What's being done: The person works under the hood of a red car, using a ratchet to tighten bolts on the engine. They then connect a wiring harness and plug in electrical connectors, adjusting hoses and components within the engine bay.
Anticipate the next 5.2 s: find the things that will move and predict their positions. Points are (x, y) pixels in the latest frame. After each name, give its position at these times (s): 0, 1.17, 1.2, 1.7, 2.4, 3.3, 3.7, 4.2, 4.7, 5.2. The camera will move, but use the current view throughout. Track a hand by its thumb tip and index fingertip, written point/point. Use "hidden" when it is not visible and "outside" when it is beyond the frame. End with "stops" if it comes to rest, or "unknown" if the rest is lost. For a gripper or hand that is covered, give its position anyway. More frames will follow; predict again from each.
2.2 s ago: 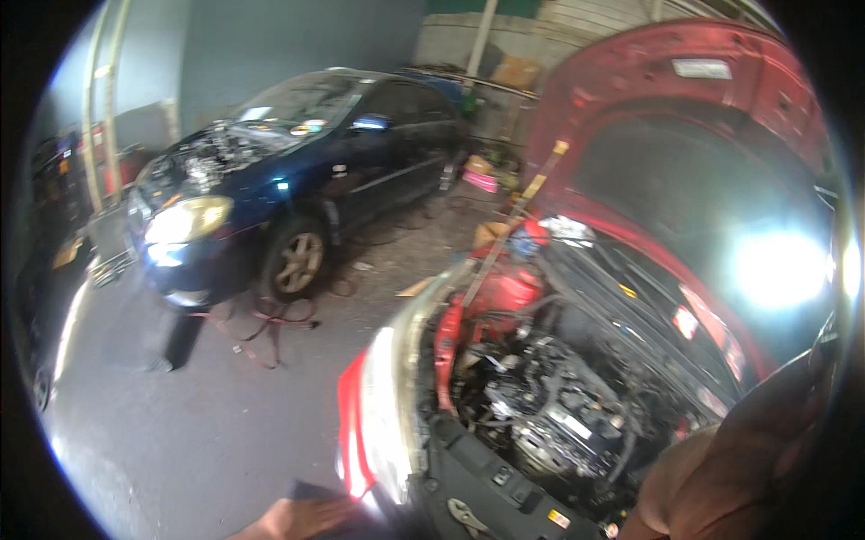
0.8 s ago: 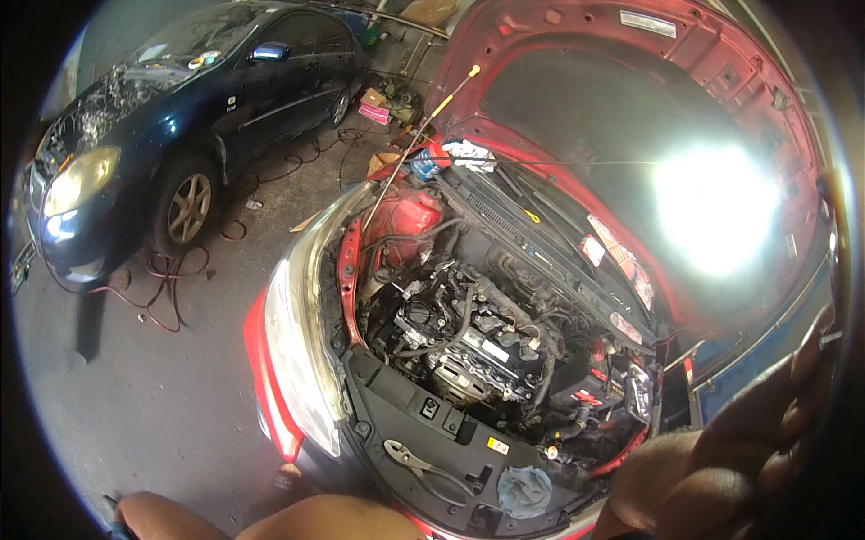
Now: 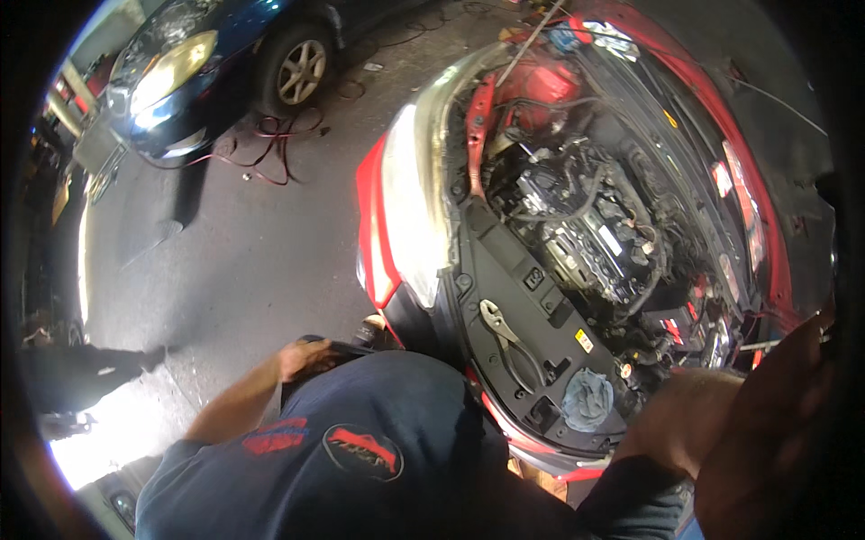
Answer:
grey wiring harness loom: (622, 189) (622, 189) (622, 189) (622, 189) (605, 215) (590, 215) (590, 217) (589, 215) (588, 223) (606, 196)
left hand: (327, 339)/(343, 360) (520, 366)/(499, 389) (552, 354)/(524, 376) (590, 313)/(586, 310) (675, 237)/(678, 234) (651, 249)/(651, 235) (650, 247)/(651, 238) (650, 247)/(651, 243) (648, 245)/(650, 240) (633, 285)/(625, 263)
right hand: (650, 415)/(697, 389) (442, 497)/(435, 497) (444, 496)/(437, 496) (635, 333)/(638, 329) (644, 283)/(653, 279) (640, 274)/(650, 271) stops

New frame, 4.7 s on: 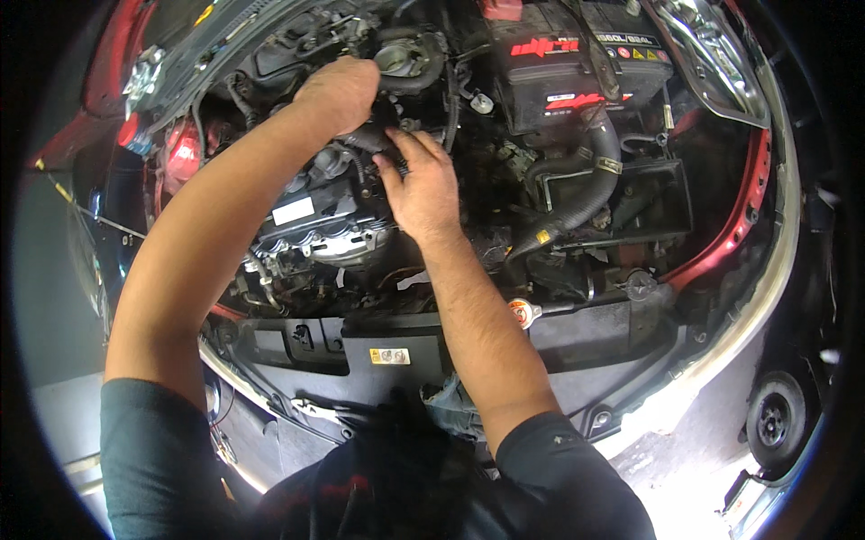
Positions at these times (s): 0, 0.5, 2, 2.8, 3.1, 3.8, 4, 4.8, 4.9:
grey wiring harness loom: (358, 138) (313, 113) (322, 109) (321, 109) (323, 122) (326, 113) (334, 112) (323, 111) (323, 112)
left hand: (356, 102)/(356, 90) (376, 199)/(355, 176) (390, 197)/(372, 186) (222, 163)/(211, 144) (249, 169)/(243, 143) (247, 162)/(240, 137) (251, 162)/(243, 138) (284, 156)/(275, 168) (274, 164)/(270, 170)
right hand: (379, 159)/(393, 131) (379, 157)/(391, 131) (393, 158)/(402, 132) (402, 158)/(405, 129) (408, 172)/(413, 141) (413, 168)/(412, 138) (412, 167)/(412, 138) (418, 163)/(418, 134) (417, 163)/(417, 135)

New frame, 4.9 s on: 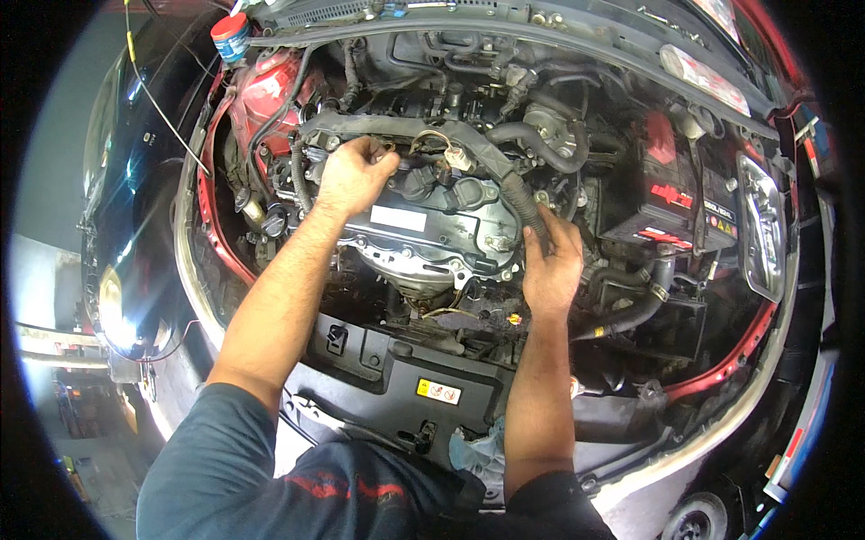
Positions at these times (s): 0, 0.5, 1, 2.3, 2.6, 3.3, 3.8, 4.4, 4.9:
beige ignition coil connector: (458, 158) (457, 161) (458, 168) (454, 178) (451, 181) (434, 191) (431, 194) (438, 199) (444, 199)
left hand: (394, 159)/(379, 160) (463, 176)/(436, 160) (446, 141)/(448, 157) (315, 147)/(299, 142) (441, 177)/(420, 166) (419, 188)/(421, 179) (415, 193)/(417, 186) (427, 204)/(426, 194) (436, 210)/(430, 197)

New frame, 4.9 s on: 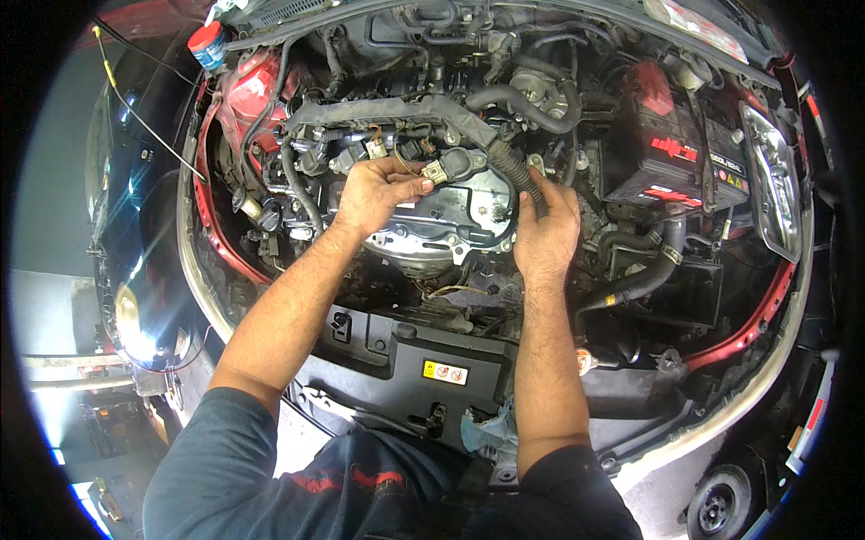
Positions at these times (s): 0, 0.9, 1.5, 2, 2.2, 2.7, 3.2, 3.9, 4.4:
left hand: (427, 185)/(421, 173) (422, 136)/(419, 133) (422, 149)/(417, 125) (417, 153)/(418, 131) (422, 149)/(424, 129) (433, 148)/(419, 133) (414, 157)/(411, 137) (383, 147)/(360, 136) (377, 150)/(368, 127)

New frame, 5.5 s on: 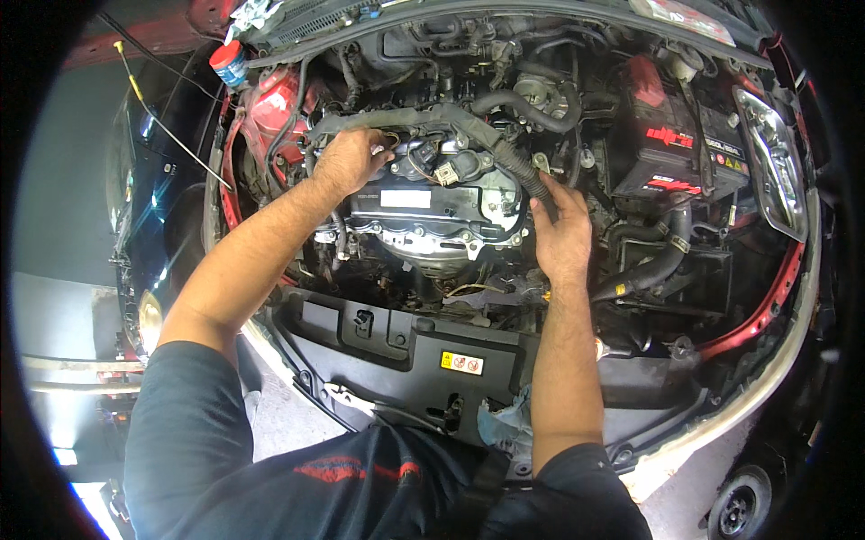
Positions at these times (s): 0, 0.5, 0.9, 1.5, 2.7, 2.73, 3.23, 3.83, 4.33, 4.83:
grey wiring harness loom: (443, 115) (439, 114) (439, 114) (438, 114) (441, 118) (442, 119) (437, 115) (425, 115) (374, 124) (374, 124)
left hand: (387, 159)/(386, 143) (346, 154)/(341, 133) (348, 157)/(340, 138) (349, 160)/(347, 140) (341, 180)/(346, 153) (341, 179)/(346, 153) (358, 158)/(354, 148) (312, 277)/(311, 273) (324, 352)/(325, 346) (294, 298)/(299, 293)
right hand: (535, 202)/(543, 175) (533, 201)/(543, 173) (534, 201)/(545, 176) (538, 202)/(548, 176) (541, 212)/(554, 187) (541, 212)/(554, 187) (538, 203)/(552, 181) (558, 195)/(559, 179) (380, 303)/(398, 291) (407, 297)/(420, 289)

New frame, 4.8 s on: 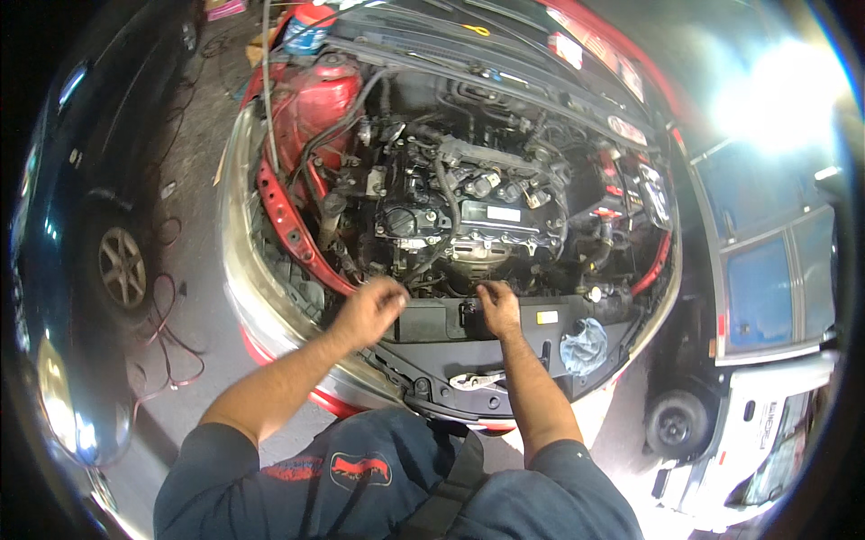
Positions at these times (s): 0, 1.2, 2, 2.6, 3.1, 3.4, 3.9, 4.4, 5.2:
beige ignition coil connector: hidden hidden (411, 148) (415, 150) (427, 138) (426, 134) (415, 184) stops
left hand: (403, 302)/(403, 297) (437, 174)/(455, 142) (404, 153)/(416, 144) (411, 150)/(415, 141) (426, 145)/(431, 136) (425, 146)/(434, 130) (410, 181)/(412, 174) (413, 166)/(414, 165) (412, 171)/(415, 170)
right hand: (479, 291)/(481, 285) (527, 302)/(528, 298) (465, 138)/(471, 140) (441, 178)/(437, 159) (446, 156)/(448, 149) (452, 158)/(454, 147) (450, 203)/(458, 178) (448, 209)/(455, 184) (426, 187)/(427, 172)

